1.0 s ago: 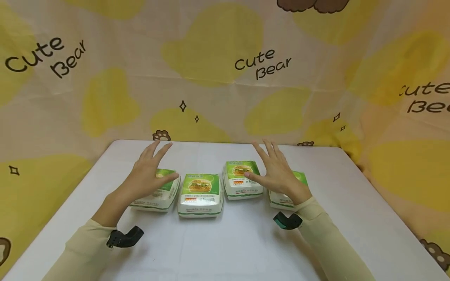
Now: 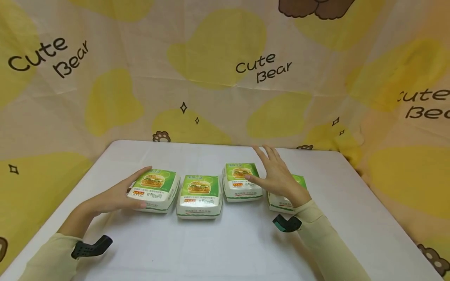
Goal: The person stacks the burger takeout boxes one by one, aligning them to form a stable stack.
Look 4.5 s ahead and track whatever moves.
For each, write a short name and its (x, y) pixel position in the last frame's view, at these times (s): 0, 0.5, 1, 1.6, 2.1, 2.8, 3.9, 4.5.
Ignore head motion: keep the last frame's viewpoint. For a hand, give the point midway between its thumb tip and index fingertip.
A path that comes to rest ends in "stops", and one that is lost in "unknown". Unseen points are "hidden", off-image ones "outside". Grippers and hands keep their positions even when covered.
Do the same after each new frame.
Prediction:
green and white burger box: (153, 190) (156, 181) (158, 185) (158, 188) (157, 189) (159, 190) (150, 197) (150, 197)
green and white burger box: (200, 197) (200, 197) (200, 197) (200, 197) (200, 197) (202, 198) (201, 202) (196, 181)
left hand: (145, 184) (146, 174) (142, 178) (138, 180) (136, 185) (142, 185) stops

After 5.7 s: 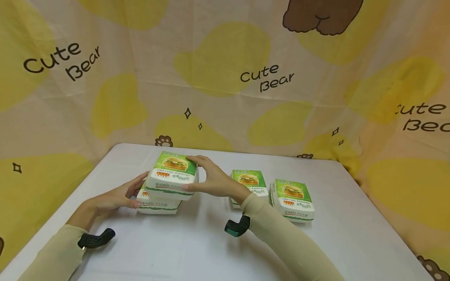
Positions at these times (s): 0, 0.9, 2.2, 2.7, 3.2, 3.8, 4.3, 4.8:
green and white burger box: (172, 176) (159, 177) stops
left hand: (145, 187) (144, 193) (134, 182) (124, 159) (126, 151) (136, 154) (141, 159) (143, 165)
right hand: (181, 171) (166, 171) (234, 166) (244, 168) (248, 169) (247, 170) (246, 173) (246, 177)

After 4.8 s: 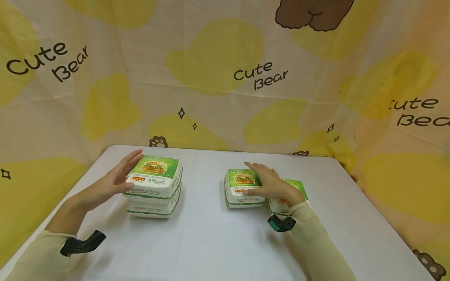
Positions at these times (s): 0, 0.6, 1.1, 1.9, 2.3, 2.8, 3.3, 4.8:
green and white burger box: (245, 188) (245, 188) (245, 188) (238, 176) (238, 172) (238, 170) (229, 167) (167, 158)
right hand: (242, 177) (243, 181) (245, 184) (239, 171) (240, 168) (241, 165) (231, 164) (170, 151)

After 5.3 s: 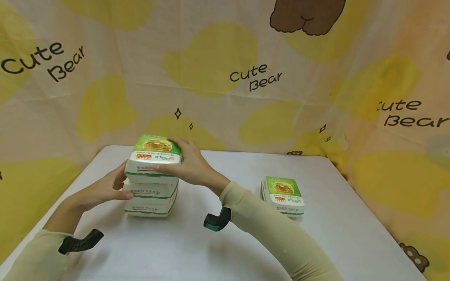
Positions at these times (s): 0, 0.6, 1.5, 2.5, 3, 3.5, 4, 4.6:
left hand: (136, 176) (135, 179) (135, 179) (134, 174) (131, 177) (131, 175) (113, 163) (101, 147)
right hand: (157, 151) (153, 152) (153, 153) (154, 152) (149, 151) (152, 153) (167, 149) (214, 160)

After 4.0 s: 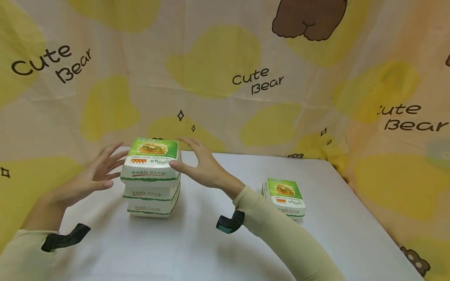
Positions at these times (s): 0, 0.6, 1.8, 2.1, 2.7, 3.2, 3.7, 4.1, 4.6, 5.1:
left hand: (117, 163) (107, 147) (121, 150) (125, 153) (129, 158) (128, 159) (129, 160) (133, 161) stops
right hand: (171, 150) (216, 161) (282, 185) (283, 191) (286, 194) (286, 194) (286, 193) (283, 192) (281, 191) (279, 190)

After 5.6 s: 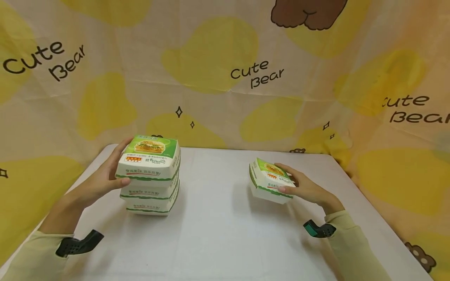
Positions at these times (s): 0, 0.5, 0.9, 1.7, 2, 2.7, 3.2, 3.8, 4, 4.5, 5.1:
green and white burger box: (271, 180) (265, 165) (260, 160) (237, 144) (224, 140) (199, 132) (181, 129) (155, 131) (146, 133) (142, 136) (140, 137)
right hand: (274, 176) (267, 162) (263, 155) (239, 139) (226, 134) (203, 126) (185, 122) (157, 124) (149, 126) (144, 129) (141, 127)

